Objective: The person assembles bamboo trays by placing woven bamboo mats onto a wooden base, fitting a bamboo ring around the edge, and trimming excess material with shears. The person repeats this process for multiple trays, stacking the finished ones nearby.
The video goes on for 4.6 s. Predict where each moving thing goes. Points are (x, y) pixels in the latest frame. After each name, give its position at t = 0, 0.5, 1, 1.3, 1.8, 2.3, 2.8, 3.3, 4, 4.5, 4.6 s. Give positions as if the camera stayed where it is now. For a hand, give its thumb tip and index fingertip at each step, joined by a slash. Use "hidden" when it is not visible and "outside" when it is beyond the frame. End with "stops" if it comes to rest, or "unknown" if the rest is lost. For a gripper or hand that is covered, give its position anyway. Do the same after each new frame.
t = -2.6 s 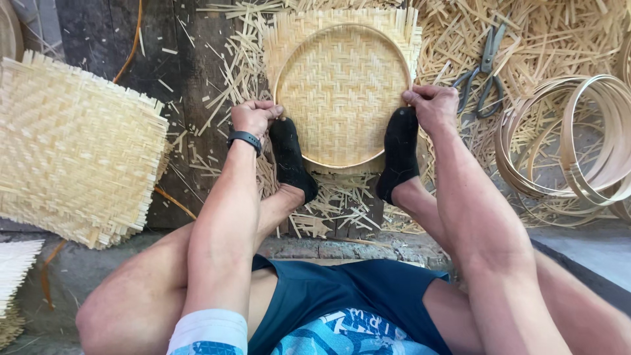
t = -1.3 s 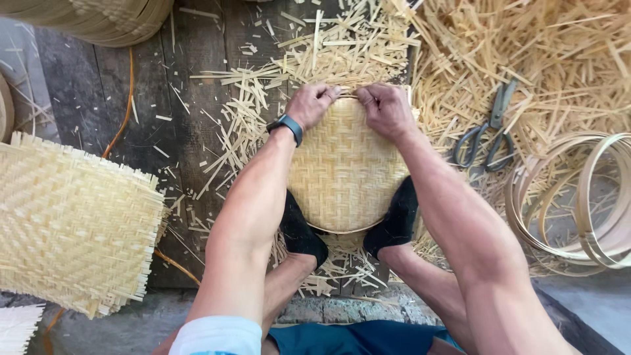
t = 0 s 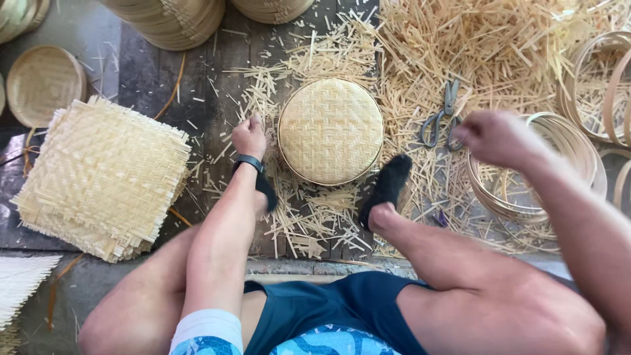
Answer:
woven bamboo mat (tray body): (330, 131) (342, 145) (357, 113) (351, 144) (350, 135) (348, 137) (346, 139) (347, 144) (343, 147) stops
bamboo ring: (330, 133) (342, 146) (357, 115) (350, 144) (350, 135) (348, 138) (345, 139) (347, 144) (342, 147) stops
round wooden base with legs: hidden hidden (357, 116) (351, 144) (350, 136) (348, 138) (346, 140) (347, 143) (343, 147) stops
metal shears: (447, 115) (447, 115) (447, 115) (447, 115) (457, 129) (408, 137) (412, 131) (412, 134) (397, 127) (394, 122) (404, 127)
left hand: (257, 114)/(257, 125) (284, 122)/(290, 145) (294, 100)/(297, 103) (309, 135)/(293, 129) (378, 139)/(351, 104) (375, 155)/(367, 116) (368, 163)/(372, 123) (359, 177)/(379, 142) (381, 162)/(351, 130) (368, 176)/(357, 133) (363, 179)/(355, 137)
right hand: (455, 134)/(464, 139) (383, 152)/(390, 152) (425, 108)/(412, 118) (414, 142)/(412, 143) (438, 149)/(445, 151) (409, 154)/(426, 144) (416, 138)/(430, 132) (426, 142)/(430, 136) (400, 142)/(420, 129) (416, 131)/(417, 119) (415, 131)/(422, 128)

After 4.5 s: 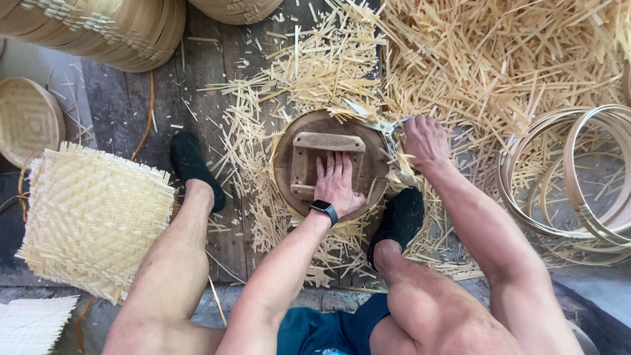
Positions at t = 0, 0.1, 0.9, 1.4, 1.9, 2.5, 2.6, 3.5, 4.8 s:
woven bamboo mat (tray body): (330, 166) (328, 168) (328, 172) (325, 167) (324, 172) (324, 169) (323, 169) (327, 174) (326, 181)
bamboo ring: (330, 166) (328, 168) (328, 172) (325, 167) (324, 172) (324, 169) (323, 169) (327, 174) (326, 181)
round wooden base with legs: (330, 166) (328, 167) (328, 172) (325, 168) (324, 172) (324, 169) (324, 169) (328, 174) (326, 183)
metal shears: (387, 130) (400, 135) (380, 129) (383, 126) (386, 134) (401, 137) (398, 135) (400, 140) (385, 136)
left hand: (359, 198)/(343, 152) (353, 202)/(342, 155) (326, 217)/(346, 175) (364, 176)/(335, 136) (352, 196)/(352, 149) (351, 201)/(339, 155) (365, 179)/(326, 153) (353, 212)/(348, 168) (314, 233)/(343, 201)
right hand: (415, 138)/(416, 123) (414, 138)/(424, 133) (404, 137)/(407, 122) (397, 142)/(409, 122) (401, 142)/(412, 130) (416, 150)/(426, 136) (406, 154)/(419, 132) (415, 146)/(427, 131) (405, 144)/(419, 144)

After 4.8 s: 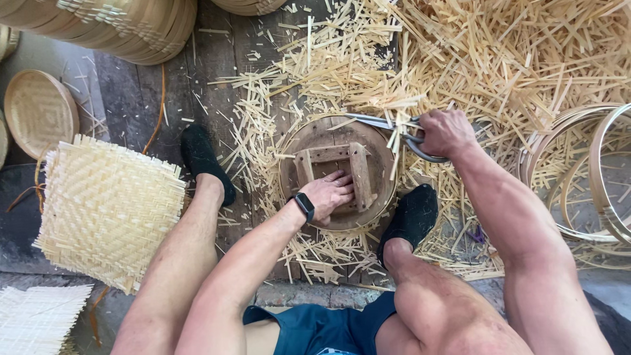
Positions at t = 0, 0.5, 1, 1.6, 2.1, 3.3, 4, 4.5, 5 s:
woven bamboo mat (tray body): (337, 172) (338, 179) hidden hidden hidden hidden (340, 119) (273, 104) (319, 134)
bamboo ring: (337, 172) (338, 179) (342, 177) (339, 173) (334, 182) (342, 147) (343, 125) (273, 104) (319, 134)
round wooden base with legs: (337, 174) (337, 179) (337, 181) (337, 181) (337, 181) (343, 148) (352, 130) (409, 170) (391, 144)
metal shears: (399, 126) (391, 129) (483, 112) stops
left hand: (325, 223)/(355, 191) (328, 215)/(344, 206) (352, 125)/(346, 124) (371, 128)/(360, 124) (298, 149)/(290, 148) (328, 205)/(327, 204) (313, 181)/(292, 156) (202, 129)/(212, 112) (245, 109)/(256, 111)
right hand: (420, 134)/(435, 135) (399, 141)/(417, 127) (461, 143)/(483, 135) (392, 164)/(395, 166) (389, 184)/(393, 182) (396, 171)/(401, 172) (362, 127)/(355, 121) (448, 150)/(413, 137) (423, 155)/(395, 146)

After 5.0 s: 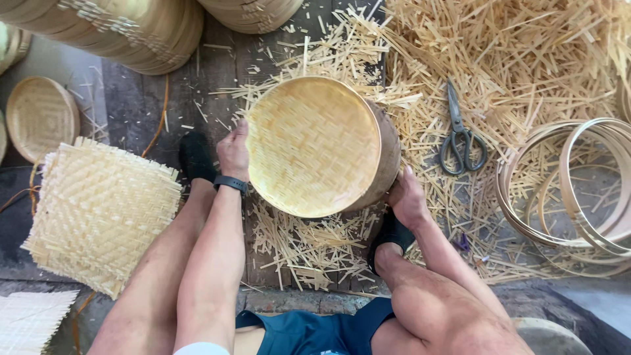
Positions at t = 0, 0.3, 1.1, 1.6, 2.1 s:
woven bamboo mat (tray body): (312, 147) (337, 153) outside outside outside
bamboo ring: (312, 147) (337, 153) outside outside outside
round wooden base with legs: (380, 158) (348, 151) stops
left hand: (242, 121)/(252, 124) (346, 166)/(329, 140) outside outside (163, 179)/(134, 152)
right hand: (409, 168)/(383, 160) (414, 195)/(409, 192) (402, 195)/(404, 197) (397, 190)/(399, 190) (395, 176)/(392, 188)

